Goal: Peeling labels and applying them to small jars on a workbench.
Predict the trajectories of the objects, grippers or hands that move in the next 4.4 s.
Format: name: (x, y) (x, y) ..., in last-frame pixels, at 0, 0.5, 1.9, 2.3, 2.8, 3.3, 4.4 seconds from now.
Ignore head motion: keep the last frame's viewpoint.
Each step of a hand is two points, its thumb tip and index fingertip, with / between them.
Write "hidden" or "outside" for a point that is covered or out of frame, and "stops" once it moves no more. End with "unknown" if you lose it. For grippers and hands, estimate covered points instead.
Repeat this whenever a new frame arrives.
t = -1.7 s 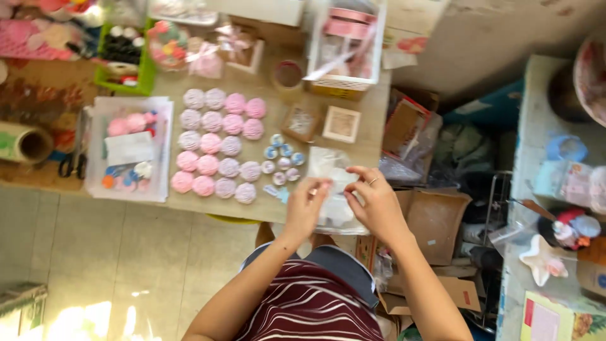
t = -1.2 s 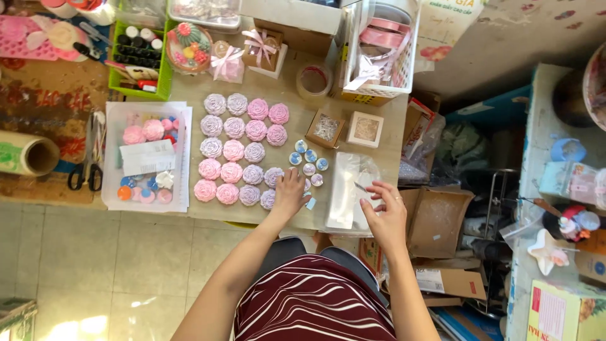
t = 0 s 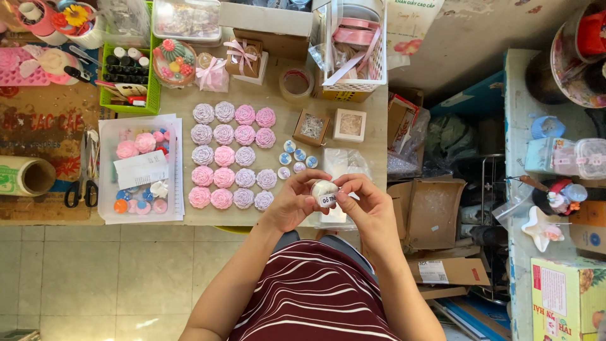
small purple-topped jar: (324, 192) (329, 195) (290, 180) (290, 166) stops
white printed label: hidden hidden hidden hidden (293, 184) (296, 188) (310, 184)
left hand: (312, 200)/(327, 177) (317, 202)/(331, 180) (299, 186)/(289, 178) (298, 172)/(287, 160) (269, 172)/(268, 168) (277, 179)/(277, 176) (307, 178)/(311, 175)
right hand: (339, 197)/(341, 199) (334, 200)/(341, 193) (321, 207)/(329, 203) (312, 204)/(315, 198) (292, 188)/(299, 184) (299, 184)/(300, 182) (317, 179)/(313, 180)

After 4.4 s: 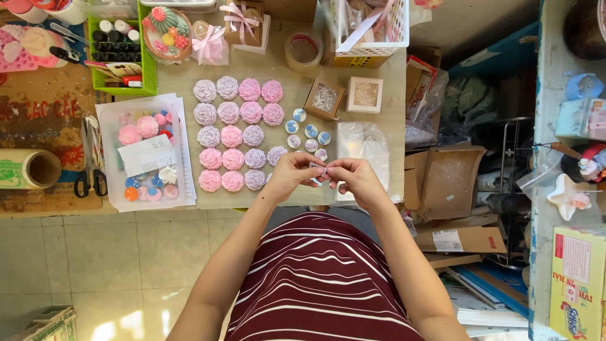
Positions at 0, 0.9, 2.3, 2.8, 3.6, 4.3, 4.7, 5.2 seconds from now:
small purple-topped jar: (312, 145) (312, 145) (312, 145) (312, 145) (312, 145) (312, 145) (305, 145) (339, 176)
white printed label: (323, 174) (336, 180) (362, 186) (388, 178) (397, 174) (375, 184) (376, 186) (359, 181)
left hand: (320, 169)/(324, 165) (334, 178)/(331, 174) (361, 198)/(370, 195) (386, 175)/(385, 173) (382, 170)/(386, 173) (297, 159)/(297, 137) (302, 154)/(303, 128) (327, 187)/(338, 155)
right hand: (330, 169)/(327, 170) (341, 177)/(338, 180) (362, 195)/(355, 191) (440, 202)/(437, 207) (409, 172)/(410, 161) (377, 187)/(380, 181) (377, 192)/(380, 185) (360, 183)/(363, 182)

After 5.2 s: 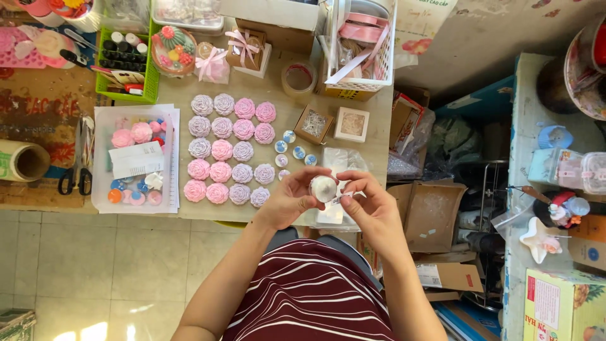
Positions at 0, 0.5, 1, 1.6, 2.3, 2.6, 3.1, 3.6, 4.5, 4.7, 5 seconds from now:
small purple-topped jar: (284, 174) (284, 174) (284, 174) (284, 174) (284, 174) (284, 174) (290, 165) (293, 159) stops
small purple-topped jar: (323, 189) (324, 203) (324, 207) (325, 211) (284, 192) (286, 187) (289, 178) (292, 168) (291, 175) stops
white printed label: (343, 196) (331, 208) (327, 210) (323, 216) hidden hidden hidden hidden hidden hidden hidden
white printed label: (295, 178) (295, 178) (295, 178) (295, 178) (295, 178) (295, 178) (304, 179) (315, 180) (338, 202) (338, 213) (337, 220)
left hand: (312, 200)/(327, 171) (314, 216)/(327, 187) (313, 219)/(327, 192) (310, 223)/(330, 198) (287, 201)/(282, 187) (285, 196)/(284, 184) (287, 188)/(291, 177) (292, 177)/(294, 163) (331, 201)/(333, 197) (330, 207)/(331, 201) (333, 215)/(334, 213)
right hand: (344, 198)/(346, 198) (328, 209)/(334, 206) (323, 211)/(338, 198) (333, 208)/(336, 201) (327, 207)/(331, 203) (296, 184)/(303, 173) (302, 183)/(306, 181) (319, 183)/(317, 181) (343, 207)/(340, 205) (343, 215)/(339, 212) (342, 223)/(339, 218)

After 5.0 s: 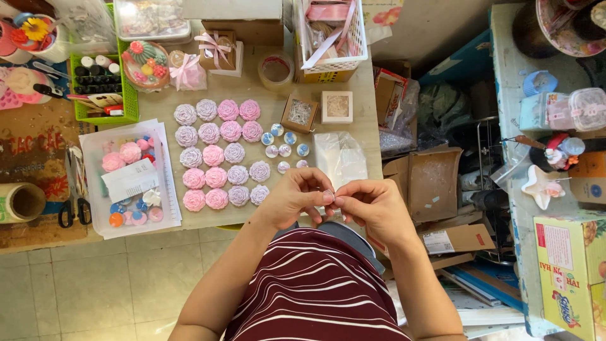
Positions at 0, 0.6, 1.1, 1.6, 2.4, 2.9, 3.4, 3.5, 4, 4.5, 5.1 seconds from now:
small purple-topped jar: (302, 165) (302, 165) (302, 165) (302, 165) (302, 165) (302, 165) (302, 165) (298, 171) (321, 171) (329, 183) (327, 184)
white printed label: (333, 198) (335, 201) (369, 198) (398, 196) (390, 167) (358, 142) (335, 135) (338, 139) (337, 172) (339, 182) (337, 183)
left hand: (329, 195)/(330, 192) (331, 198)/(330, 194) (339, 212)/(348, 206) (391, 195)/(392, 191) (372, 163)/(379, 168) (319, 161)/(322, 156) (306, 183)/(294, 170) (305, 179)/(293, 167) (315, 179)/(330, 155) (322, 189)/(336, 163) (326, 191)/(337, 168)
right hand: (339, 200)/(335, 196) (340, 201)/(336, 198) (349, 206)/(346, 203) (398, 194)/(396, 199) (417, 171)/(414, 172) (366, 141)/(366, 143) (342, 139)/(344, 136) (345, 142)/(346, 142) (340, 173)/(347, 172) (338, 184)/(344, 181) (322, 194)/(343, 168)

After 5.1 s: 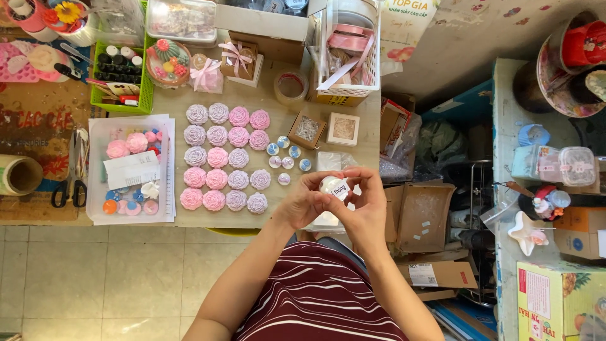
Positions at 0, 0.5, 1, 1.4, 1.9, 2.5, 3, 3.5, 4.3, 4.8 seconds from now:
small purple-topped jar: (332, 189) (328, 190) (302, 173) (285, 191) hidden hidden hidden hidden hidden hidden
white printed label: (339, 190) (329, 196) (306, 177) hidden hidden hidden hidden hidden hidden hidden
white printed label: hidden hidden hidden hidden (312, 188) (321, 182) (331, 191) (332, 197) (338, 201) (342, 200)
left hand: (328, 197)/(340, 177) (316, 196)/(339, 180) (296, 183)/(311, 170) (286, 202)/(284, 184) (286, 194)/(291, 178) (316, 176)/(318, 174) (324, 187)/(327, 184) (328, 197)/(330, 194) (334, 201)/(332, 198) (339, 199)/(337, 198)
right hand: (324, 199)/(347, 177) (338, 180)/(345, 178) (326, 161)/(321, 165) (303, 204)/(304, 192) (313, 189)/(315, 185) (320, 194)/(324, 186) (335, 195)/(333, 193) (338, 199)/(333, 198) (342, 202)/(339, 200) (346, 202)/(342, 200)

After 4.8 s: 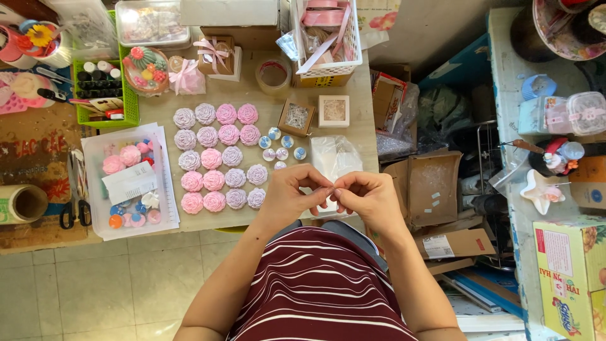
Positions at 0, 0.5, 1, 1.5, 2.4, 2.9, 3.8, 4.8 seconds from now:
small blue-topped jar: (274, 134) (274, 134) (274, 134) (274, 134) (274, 134) (274, 134) hidden (303, 156)
white printed label: (333, 189) (351, 199) (376, 203) (413, 229) (423, 141) (384, 123) (373, 165) (301, 161)
left hand: (329, 189)/(327, 188) (348, 197)/(356, 191) (371, 196)/(376, 190) (409, 224)/(421, 216) (404, 145)/(410, 150) (356, 136)/(366, 130) (277, 138)/(279, 132) (283, 154)/(308, 145)
right hand: (338, 191)/(334, 189) (357, 202)/(352, 197) (380, 201)/(378, 197) (400, 225)/(392, 223) (436, 167)/(430, 166) (383, 137)/(380, 133) (377, 173)/(378, 170) (303, 160)/(310, 161)

